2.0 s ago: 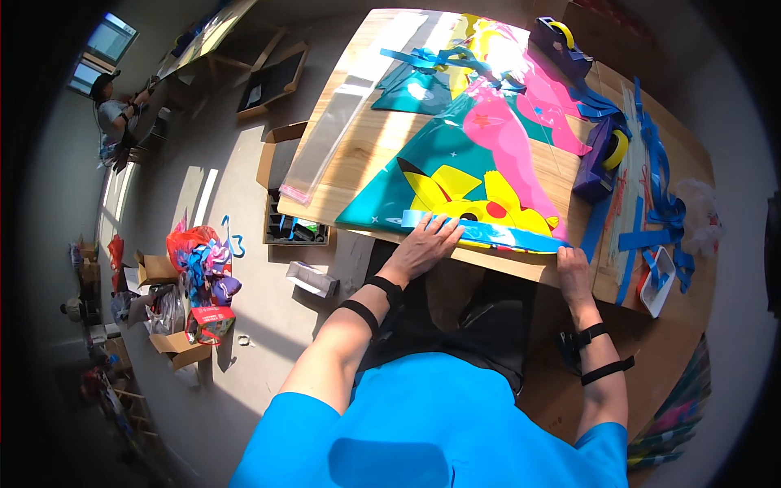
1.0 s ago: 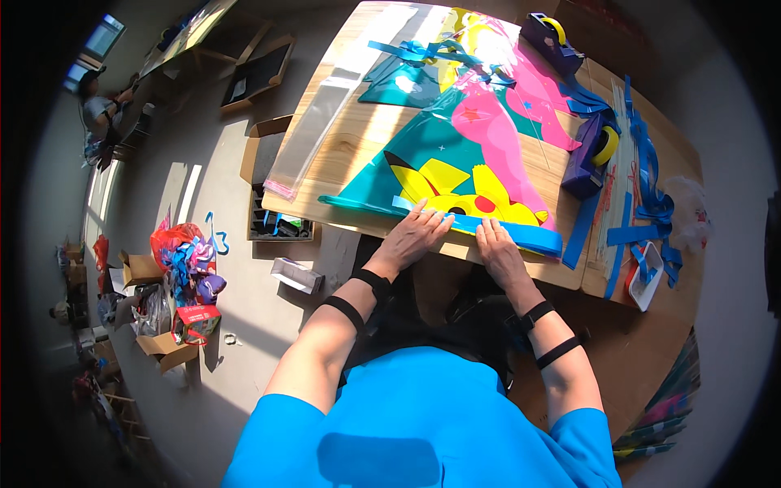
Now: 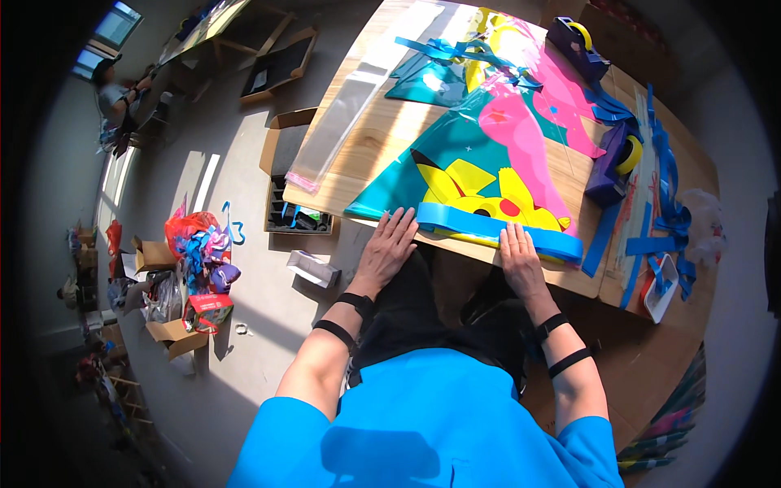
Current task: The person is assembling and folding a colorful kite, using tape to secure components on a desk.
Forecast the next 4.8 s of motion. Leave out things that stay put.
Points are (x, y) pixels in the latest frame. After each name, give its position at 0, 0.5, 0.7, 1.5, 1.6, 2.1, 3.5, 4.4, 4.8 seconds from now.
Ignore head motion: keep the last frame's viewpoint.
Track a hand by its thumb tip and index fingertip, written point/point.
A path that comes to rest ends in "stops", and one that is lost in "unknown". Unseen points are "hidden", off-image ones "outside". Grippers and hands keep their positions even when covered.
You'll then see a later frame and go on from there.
left hand: (412, 245)/(415, 222) (401, 255)/(406, 228) (402, 255)/(407, 228) (407, 233)/(415, 218) (406, 231)/(412, 220) (401, 232)/(421, 216) (454, 249)/(466, 235) (435, 249)/(448, 235) (431, 241)/(438, 232)
right hand: (507, 250)/(505, 230) (506, 249)/(505, 230) (507, 249)/(504, 229) (498, 247)/(496, 226) (497, 248)/(496, 228) (495, 256)/(496, 237) (493, 260)/(497, 243) (541, 274)/(548, 258) (562, 271)/(564, 262)

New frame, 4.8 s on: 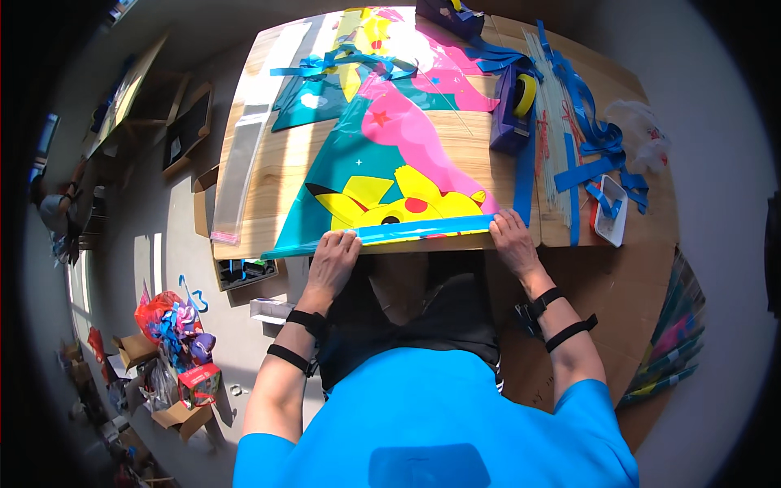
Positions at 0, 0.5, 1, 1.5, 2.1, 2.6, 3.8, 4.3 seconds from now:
left hand: (353, 251)/(356, 240) (352, 218)/(353, 213) (349, 215)/(347, 208) (366, 245)/(358, 216) (380, 250)/(365, 213) (335, 252)/(316, 217) (360, 253)/(343, 218) (361, 260)/(349, 221)
right hand: (496, 233)/(494, 223) (492, 202)/(493, 199) (492, 201)/(498, 192) (423, 239)/(430, 204) (441, 231)/(444, 196) unknown

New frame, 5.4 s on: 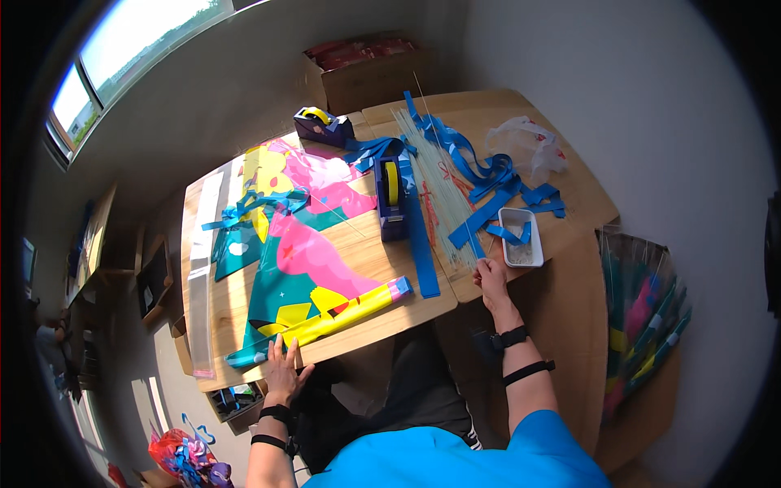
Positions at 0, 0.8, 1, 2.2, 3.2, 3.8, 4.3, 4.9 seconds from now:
thin pale kite rod: (447, 171) (326, 315) (324, 320) stops
left hand: (314, 368)/(296, 338) (320, 363)/(293, 338) (311, 366)/(290, 340) (312, 371)/(293, 339) (296, 362)/(298, 336) stops
right hand: (480, 260)/(477, 263) (420, 276)/(414, 271) (382, 300)/(378, 295) (393, 300)/(393, 299) (392, 298)/(390, 297) (422, 217)/(423, 221) (413, 209)/(414, 212) (416, 235)/(415, 237)

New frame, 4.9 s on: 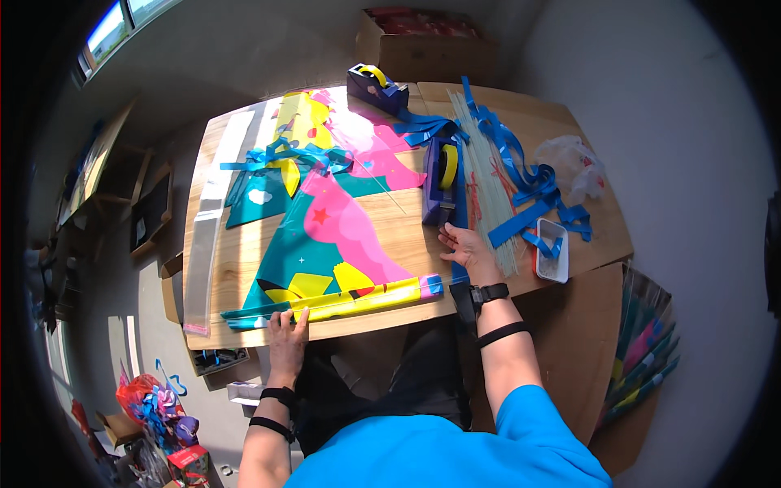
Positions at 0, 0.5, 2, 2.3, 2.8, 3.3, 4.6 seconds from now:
right hand: (447, 223)/(444, 225) (447, 210)/(448, 214) (447, 212)/(448, 214) (443, 218)/(445, 221) (337, 299)/(341, 302) (323, 297)/(327, 301) (330, 291)/(339, 290)

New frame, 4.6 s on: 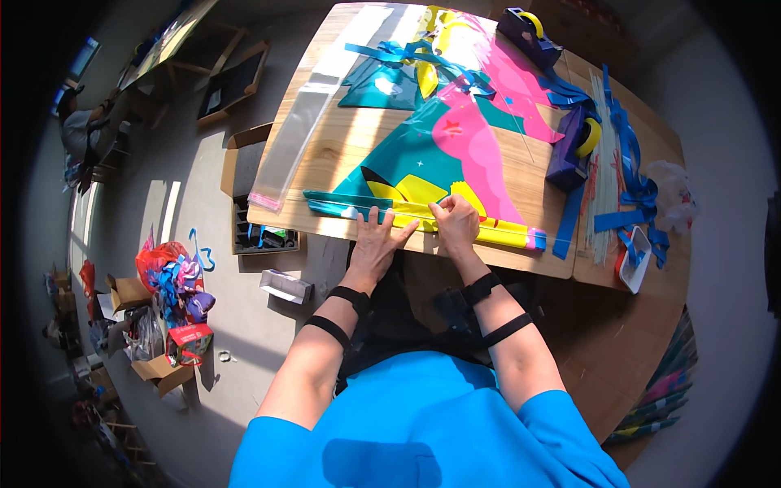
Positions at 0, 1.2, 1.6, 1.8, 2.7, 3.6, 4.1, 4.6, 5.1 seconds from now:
colorful Pikachu kite with blue tails: (433, 178) (419, 179) (429, 187) (429, 183) (436, 194) (431, 197) (435, 195) (446, 197) (447, 200)
left hand: (385, 237)/(417, 220) (409, 249)/(400, 215) (415, 247)/(402, 212) (416, 245)/(403, 211) (406, 241)/(399, 206) (400, 234)/(388, 197) (385, 223)/(375, 194) (387, 228)/(385, 193) (393, 231)/(395, 196)
right hand: (433, 206)/(442, 209) (420, 109)/(420, 109) (438, 109)/(438, 111) (441, 107)/(438, 107) (479, 215)/(472, 201) (474, 225)/(485, 203) (454, 227)/(469, 207) (515, 216)/(523, 211) (545, 211)/(542, 211)

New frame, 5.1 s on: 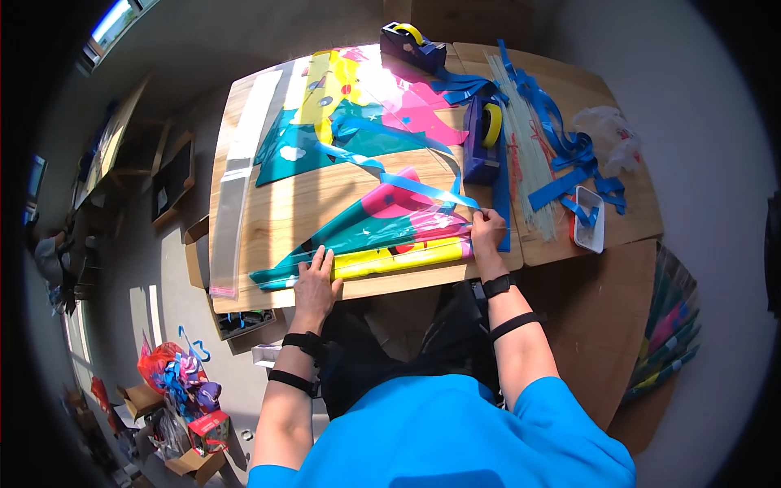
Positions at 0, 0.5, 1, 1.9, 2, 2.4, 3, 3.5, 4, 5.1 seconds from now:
right hand: (479, 211)/(476, 212) (491, 192)/(484, 206) (471, 212)/(472, 220) (490, 141)/(485, 134) (509, 121)/(505, 114) (450, 133)/(443, 126) (339, 215)/(335, 212) (362, 195)/(332, 214) (351, 201)/(331, 216) (392, 184)/(391, 173)

